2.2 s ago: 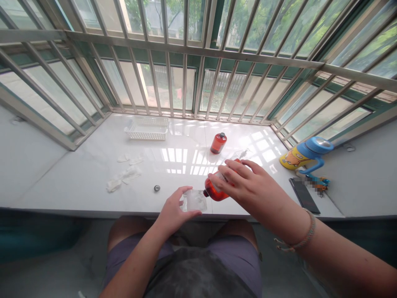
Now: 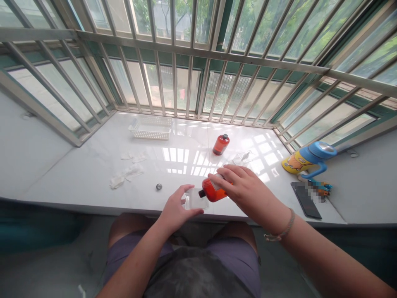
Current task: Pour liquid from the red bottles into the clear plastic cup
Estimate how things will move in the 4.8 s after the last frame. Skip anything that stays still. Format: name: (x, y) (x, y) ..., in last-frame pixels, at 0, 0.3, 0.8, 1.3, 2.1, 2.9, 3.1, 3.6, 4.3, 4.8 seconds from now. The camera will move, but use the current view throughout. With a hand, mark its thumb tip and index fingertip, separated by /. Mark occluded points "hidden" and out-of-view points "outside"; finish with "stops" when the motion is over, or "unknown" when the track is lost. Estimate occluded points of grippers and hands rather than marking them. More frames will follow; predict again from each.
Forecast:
red bottle: (215, 189) (221, 186) (223, 191) (214, 188) stops
clear square plastic cup: (196, 199) (194, 198) (191, 195) (188, 192) (191, 191) stops
black bottle cap: (159, 187) (159, 187) (159, 187) (159, 187) (166, 180) (222, 183) (219, 182) stops
left hand: (202, 210)/(194, 188) (198, 208)/(190, 188) (194, 205)/(186, 188) (185, 202)/(179, 181) (169, 183)/(164, 178) (215, 205)/(208, 181) (219, 195)/(213, 172) stops
right hand: (228, 185)/(210, 177) (222, 196)/(222, 175) (214, 197)/(224, 183) (207, 197)/(217, 179) (228, 212)/(226, 201) (222, 185)/(225, 179) (218, 183)/(220, 176) (218, 183)/(222, 176) (214, 189)/(231, 176) (220, 190)/(229, 179)

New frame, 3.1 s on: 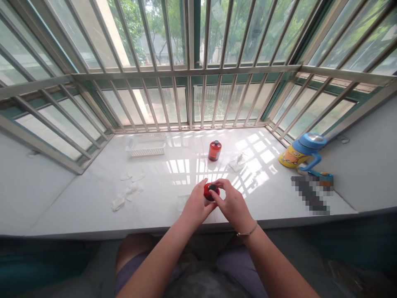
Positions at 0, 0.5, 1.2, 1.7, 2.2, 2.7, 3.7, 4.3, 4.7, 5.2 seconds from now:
red bottle: (210, 193) (211, 193) (212, 194) (211, 194) (212, 194) (213, 194) (217, 167) stops
black bottle cap: (213, 190) (214, 188) (214, 188) (213, 189) (214, 189) (214, 190) (220, 158) stops
translucent plastic lid: hidden hidden hidden hidden hidden hidden hidden (170, 191) (182, 199) (188, 203)
left hand: (216, 203)/(208, 180) (216, 201)/(210, 181) (214, 203)/(210, 182) (214, 202)/(209, 182) (216, 201)/(210, 182) (213, 197)/(208, 179) (135, 188)/(134, 185) (172, 193)/(169, 187) (181, 201)/(181, 193) (194, 211)/(188, 194)
right hand: (213, 190)/(214, 184) (213, 190)/(216, 183) (210, 197)/(224, 181) (215, 198)/(223, 185) (214, 193)/(223, 187) (212, 194)/(221, 185) (224, 195)/(229, 185) (224, 198)/(227, 187) (224, 198)/(226, 188) (209, 206)/(206, 195)

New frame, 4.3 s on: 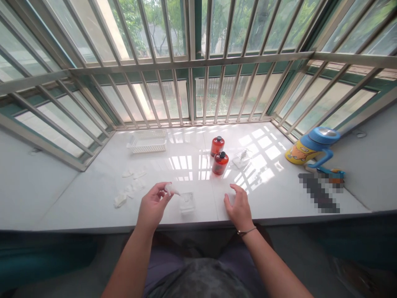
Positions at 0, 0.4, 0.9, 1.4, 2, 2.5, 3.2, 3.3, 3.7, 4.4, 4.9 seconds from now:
clear square plastic cup: (187, 203) (187, 203) (189, 202) (195, 205) (195, 204) (198, 205) (250, 180) (253, 175) (242, 160) (238, 169) (238, 169)
black bottle cap: (219, 138) (219, 138) (219, 138) (219, 138) (219, 138) (219, 138) (219, 138) (219, 138) (219, 138) (219, 138) (199, 154)
translucent plastic lid: (171, 190) (184, 197) (190, 200) (196, 202) (195, 201) (198, 202) (250, 178) (253, 172) hidden hidden hidden
left hand: (173, 191)/(170, 185) (183, 199)/(182, 191) (196, 209)/(190, 192) (201, 211)/(195, 194) (198, 211)/(195, 194) (200, 208)/(194, 195) (189, 209)/(185, 216) (187, 211)/(181, 220) (185, 211)/(180, 221) (180, 208)/(178, 218) (178, 205)/(176, 215)
right hand: (227, 196)/(231, 185) (227, 196)/(229, 185) (211, 205)/(209, 193) (212, 210)/(212, 196) (203, 210)/(206, 190) (198, 204)/(203, 195) (249, 177)/(258, 174) (253, 171)/(262, 168) (244, 157)/(250, 153) (246, 163)/(247, 159) (212, 146)/(217, 139)

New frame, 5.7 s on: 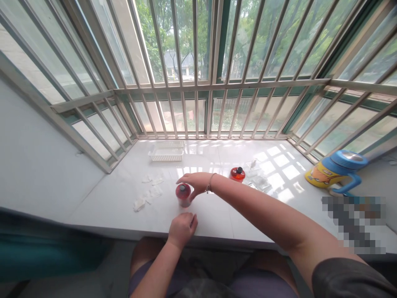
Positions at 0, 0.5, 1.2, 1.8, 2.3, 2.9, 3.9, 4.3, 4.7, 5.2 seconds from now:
red bottle: (237, 175) (237, 175) (237, 175) (232, 165) stops
red bottle: (184, 195) (198, 200) stops
clear square plastic cup: (259, 182) (259, 182) (259, 182) (259, 182) (256, 184) (256, 174) stops
clear square plastic cup: (254, 168) (253, 170) (195, 177) (195, 177) (195, 177) (195, 177) (253, 208) (237, 204) stops
black bottle cap: (183, 189) (183, 191) (183, 191) (183, 191) (183, 191) (183, 191) (183, 191) (185, 189) (195, 193) (195, 194)
left hand: (194, 216)/(192, 224) (194, 216)/(192, 225) (194, 216)/(192, 225) (194, 216)/(192, 226) (194, 216)/(192, 226) (194, 216)/(192, 226) (191, 215)/(191, 218) (185, 191)/(183, 179) (195, 194)/(197, 187) (201, 195)/(195, 188)
right hand: (189, 199)/(178, 182) (246, 164)/(251, 160) (210, 171)/(211, 164) (235, 170)/(228, 158) (257, 189)/(253, 175) (227, 182)/(228, 174) (248, 215)/(259, 201) (231, 210)/(240, 195) stops

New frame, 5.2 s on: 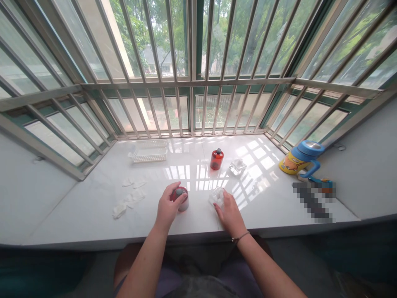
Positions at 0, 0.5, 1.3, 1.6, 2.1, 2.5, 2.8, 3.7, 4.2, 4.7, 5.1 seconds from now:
clear square plastic cup: (216, 198) (217, 198) (217, 198) (217, 198) (217, 198) (218, 198) (217, 198) (216, 205) stops
black bottle cap: (179, 193) (178, 192) (179, 192) (164, 186) (158, 209) (166, 212) (165, 212) (153, 205) stops
left hand: (185, 193)/(178, 187) (184, 193)/(175, 189) (183, 193)/(178, 189) (167, 189)/(163, 184) (155, 211)/(158, 205) (164, 213)/(163, 206) (165, 213)/(167, 209) (213, 208)/(215, 200) (218, 215)/(209, 203) (218, 216)/(208, 198) (216, 212)/(208, 199)
right hand: (216, 204)/(223, 188) (216, 204)/(222, 188) (216, 205)/(222, 189) (216, 205)/(222, 188) (216, 204)/(222, 188) (216, 204)/(222, 188) (216, 204)/(222, 188) (213, 214)/(217, 195) stops

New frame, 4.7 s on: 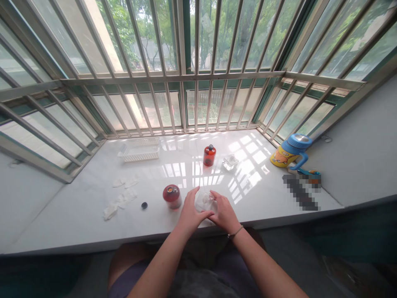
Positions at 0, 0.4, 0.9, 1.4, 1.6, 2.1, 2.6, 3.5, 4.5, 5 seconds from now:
red bottle: (172, 196) (172, 196) (172, 196) (172, 196) (172, 196) (172, 196) (172, 196) (177, 220) (220, 228) (229, 218)
clear square plastic cup: (206, 202) (207, 201) (209, 203) (210, 204) (207, 204) (205, 205) (205, 204) (203, 200) (203, 200) (198, 204)
translucent plastic lid: (205, 200) (205, 200) (204, 193) (202, 194) (196, 193) (120, 191) hidden hidden hidden hidden
left hand: (210, 213)/(200, 195) (209, 208)/(200, 196) (206, 198)/(204, 192) (205, 197)/(201, 192) (199, 196)/(196, 190) (120, 196)/(120, 188) (134, 198)/(133, 190) (183, 238)/(186, 206) (203, 214)/(197, 185) (203, 213)/(196, 194)
right hand: (205, 211)/(210, 192) (206, 210)/(211, 192) (204, 211)/(211, 191) (204, 211)/(211, 192) (204, 211)/(211, 192) (205, 211)/(210, 193) (205, 210)/(210, 193) (204, 232)/(203, 207) (207, 245)/(217, 213) (219, 225)/(231, 205)

